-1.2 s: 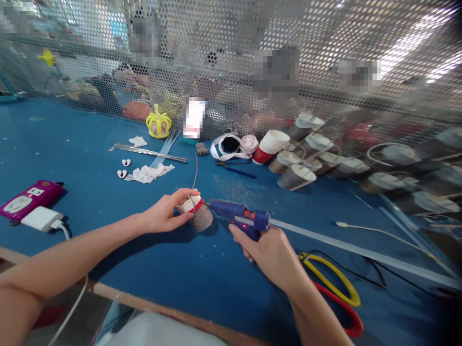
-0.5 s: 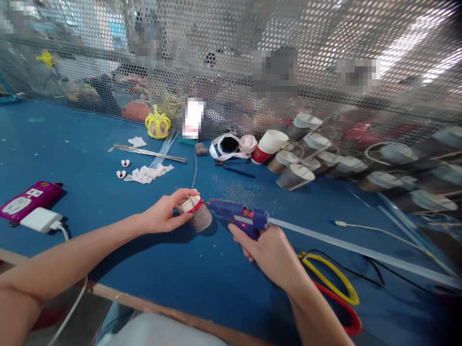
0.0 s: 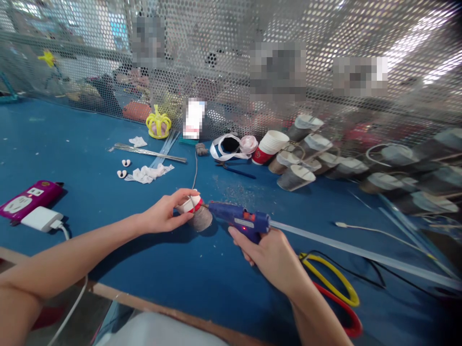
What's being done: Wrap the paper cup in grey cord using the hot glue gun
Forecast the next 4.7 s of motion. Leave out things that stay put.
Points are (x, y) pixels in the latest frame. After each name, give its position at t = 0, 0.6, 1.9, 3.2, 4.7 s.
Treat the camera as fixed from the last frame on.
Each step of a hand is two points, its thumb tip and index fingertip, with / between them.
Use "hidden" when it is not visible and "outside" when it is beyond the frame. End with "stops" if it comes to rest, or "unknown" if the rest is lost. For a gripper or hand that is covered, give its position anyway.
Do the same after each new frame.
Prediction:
cord-wrapped paper cup: (198, 213) (197, 213) (198, 213) (199, 220) (205, 231)
blue hot glue gun: (243, 219) (240, 224) (251, 206) (265, 207) (265, 207)
grey cord: (196, 173) (196, 173) (196, 173) (193, 174) (215, 179)
left hand: (191, 215)/(198, 194) (191, 215)/(198, 195) (190, 214)/(197, 194) (196, 232)/(210, 223) (198, 230)/(204, 206)
right hand: (230, 227)/(245, 248) (226, 234)/(236, 249) (238, 214)/(245, 225) (192, 191)/(189, 199) (240, 192)/(239, 199)

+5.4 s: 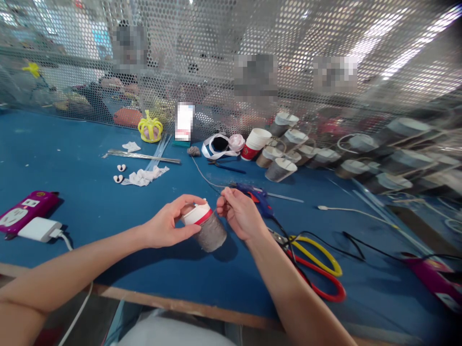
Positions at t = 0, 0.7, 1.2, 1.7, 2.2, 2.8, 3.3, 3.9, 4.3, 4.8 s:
cord-wrapped paper cup: (206, 227) (206, 224) (198, 207) (198, 207) (198, 207) (198, 207) (198, 209) (194, 207) (197, 212) (201, 232)
grey cord: (204, 177) (201, 177) (200, 175) (200, 175) (200, 175) (201, 175) (201, 175) (202, 175) (201, 175) (195, 181)
left hand: (200, 228)/(204, 204) (198, 226)/(202, 202) (194, 210)/(194, 189) (191, 207)/(193, 190) (190, 209)/(192, 192) (189, 207)/(192, 189) (189, 208)/(192, 191) (187, 193)/(185, 189) (193, 200)/(196, 207) (203, 215)/(194, 231)
right hand: (224, 187)/(223, 195) (209, 194)/(212, 203) (204, 207)/(201, 199) (201, 211)/(202, 197) stops

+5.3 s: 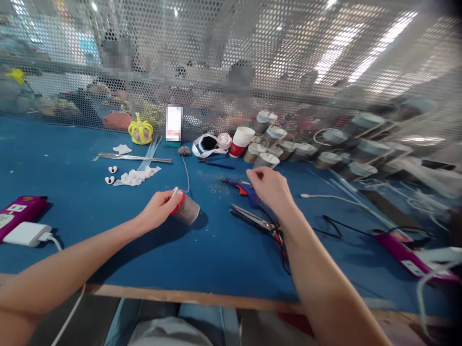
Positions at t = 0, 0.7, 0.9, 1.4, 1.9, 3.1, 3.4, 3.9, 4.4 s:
blue hot glue gun: (245, 189) (234, 178) (223, 196) (217, 209) (217, 212) (217, 215) (216, 218) (218, 215) (220, 211)
right hand: (244, 173)/(242, 177) (225, 187)/(225, 190) (212, 206)/(212, 210) (213, 218)/(207, 222) (210, 214)/(209, 221) (209, 223)/(211, 225) (209, 224)/(214, 228) (213, 221)/(211, 226) (213, 219)/(211, 223)

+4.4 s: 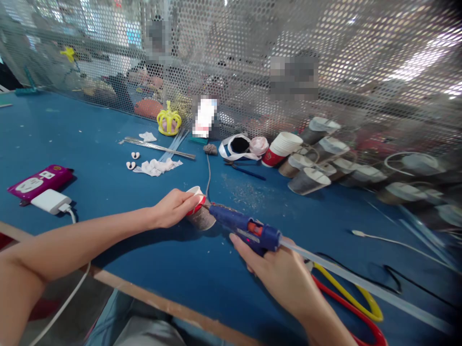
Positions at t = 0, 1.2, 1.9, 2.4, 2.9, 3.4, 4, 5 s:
blue hot glue gun: (248, 229) (252, 222) (252, 225) (252, 229) (250, 228) (237, 239) (252, 220) (252, 224)
left hand: (199, 197)/(201, 212) (198, 200)/(186, 215) (199, 200)/(186, 215) (199, 201)/(187, 216) (200, 200)/(190, 217) (201, 195)/(198, 214) (198, 200)/(189, 217) (197, 202)/(185, 217)
right hand: (236, 236)/(232, 239) (239, 231)/(239, 241) (242, 229)/(238, 242) (243, 232)/(238, 247) (242, 232)/(238, 243) (234, 242)/(232, 252) (236, 227)/(248, 248) (234, 231)/(248, 251)

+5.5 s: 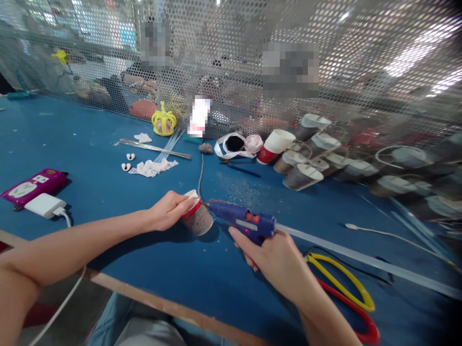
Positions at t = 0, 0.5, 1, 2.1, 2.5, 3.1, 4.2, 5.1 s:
blue hot glue gun: (245, 220) (241, 233) (239, 233) (241, 213) (266, 199) (262, 195) (266, 200) (266, 200)
grey cord: (201, 175) (201, 175) (201, 175) (201, 175) (201, 175) (201, 175) (212, 180) (208, 178)
left hand: (194, 200)/(181, 215) (194, 197)/(192, 215) (195, 198)/(193, 216) (193, 198)/(183, 214) (193, 199)/(184, 214) (195, 203)/(180, 217) (195, 205)/(183, 218) (199, 216)/(190, 228)
right hand: (230, 229)/(242, 243) (230, 235)/(229, 242) (229, 236)/(229, 243) (225, 220)/(235, 241) (250, 205)/(259, 212) (260, 190)/(259, 187) (213, 195)/(204, 197) (200, 202)/(197, 197)

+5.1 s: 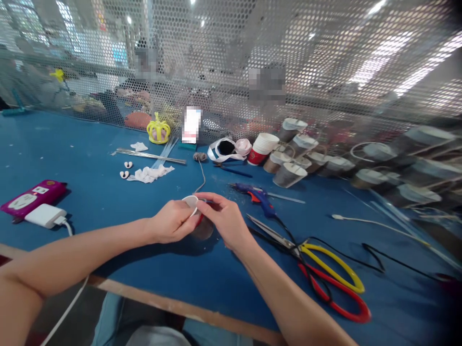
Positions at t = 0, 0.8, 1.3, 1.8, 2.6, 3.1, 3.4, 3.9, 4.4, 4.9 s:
cord-wrapped paper cup: (199, 218) (195, 213) (196, 211) (198, 225) (199, 224) (200, 225) (203, 224) (208, 225) (209, 226) (195, 210)
grey cord: (203, 179) (196, 177) (194, 177) (194, 182) (194, 182) (194, 183) (193, 183) (193, 183) (193, 183) (198, 178)
left hand: (197, 215)/(189, 227) (196, 208)/(188, 222) (198, 208)/(188, 221) (199, 200)/(192, 219) (197, 205)/(186, 222) (196, 205)/(188, 220) (193, 219)/(202, 215) (198, 235)/(208, 219) (197, 235)/(208, 221) (198, 210)/(196, 208)
right hand: (197, 201)/(194, 198) (207, 196)/(206, 203) (203, 196)/(206, 202) (209, 197)/(210, 193) (207, 201)/(206, 199) (204, 202)/(204, 200) (203, 202)/(204, 200) (203, 203)/(205, 202) (203, 203)/(205, 202) (235, 195)/(232, 200)

